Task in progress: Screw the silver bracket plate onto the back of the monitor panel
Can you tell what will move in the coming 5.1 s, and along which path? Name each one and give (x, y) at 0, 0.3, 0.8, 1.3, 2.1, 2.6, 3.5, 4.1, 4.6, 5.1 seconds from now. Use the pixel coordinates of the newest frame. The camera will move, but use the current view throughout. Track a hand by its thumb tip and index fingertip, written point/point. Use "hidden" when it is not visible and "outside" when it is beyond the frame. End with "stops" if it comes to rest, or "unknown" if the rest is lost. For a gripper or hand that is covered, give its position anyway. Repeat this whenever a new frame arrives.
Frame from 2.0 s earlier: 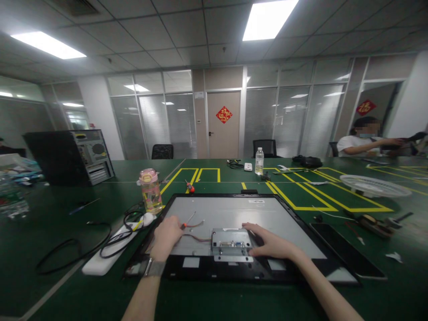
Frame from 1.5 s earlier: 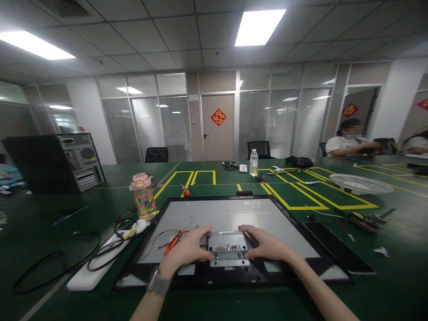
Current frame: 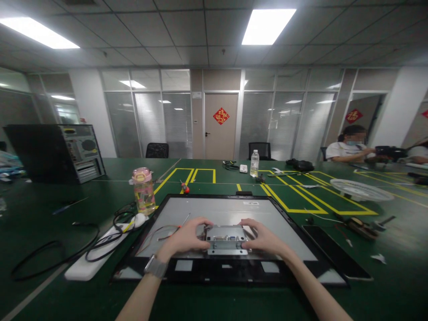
left hand: (207, 246)/(214, 226) (206, 253)/(215, 230) (207, 254)/(213, 233) (217, 252)/(219, 249) (213, 246)/(218, 246) (215, 252)/(216, 259) (212, 250)/(214, 261) (210, 251)/(214, 261) (188, 221)/(190, 225) (176, 232)/(177, 231)
right hand: (244, 247)/(239, 225) (246, 256)/(238, 229) (246, 258)/(238, 232) (243, 250)/(234, 228) (242, 237)/(237, 223) (242, 237)/(236, 224) (242, 239)/(236, 226) (241, 255)/(231, 232) (241, 255)/(230, 231) (248, 227)/(246, 215)

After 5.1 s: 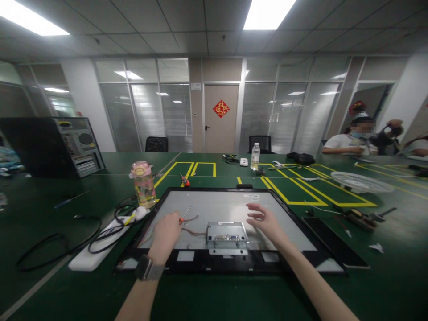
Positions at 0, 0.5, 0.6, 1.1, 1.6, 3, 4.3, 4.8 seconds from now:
orange and black screwdriver: (181, 220) (202, 213) (208, 216) (239, 219) (256, 213) (248, 221) (246, 217) (247, 217)
left hand: (177, 225)/(178, 224) (206, 210)/(203, 206) (213, 210)/(210, 206) (226, 216)/(231, 220) (232, 253)/(231, 222) (232, 260)/(234, 229) (209, 222)/(213, 220) (205, 225)/(215, 223)
right hand: (249, 219)/(247, 207) (253, 212)/(258, 215) (246, 213)/(249, 201) (242, 225)/(238, 214) (257, 205)/(264, 197) (247, 222)/(248, 206) (246, 207)/(244, 200) (253, 205)/(244, 197)

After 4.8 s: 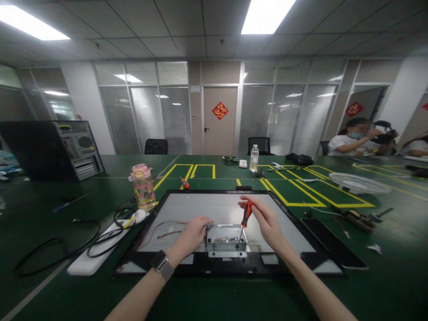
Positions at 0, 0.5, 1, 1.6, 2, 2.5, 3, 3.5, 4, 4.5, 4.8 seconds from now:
right hand: (252, 206)/(243, 199) (247, 208)/(241, 200) (247, 207)/(240, 205) (246, 205)/(240, 201) (247, 206)/(240, 202) (248, 209)/(242, 209) (247, 209)/(242, 207) (248, 209)/(243, 207) (247, 207)/(241, 203) stops

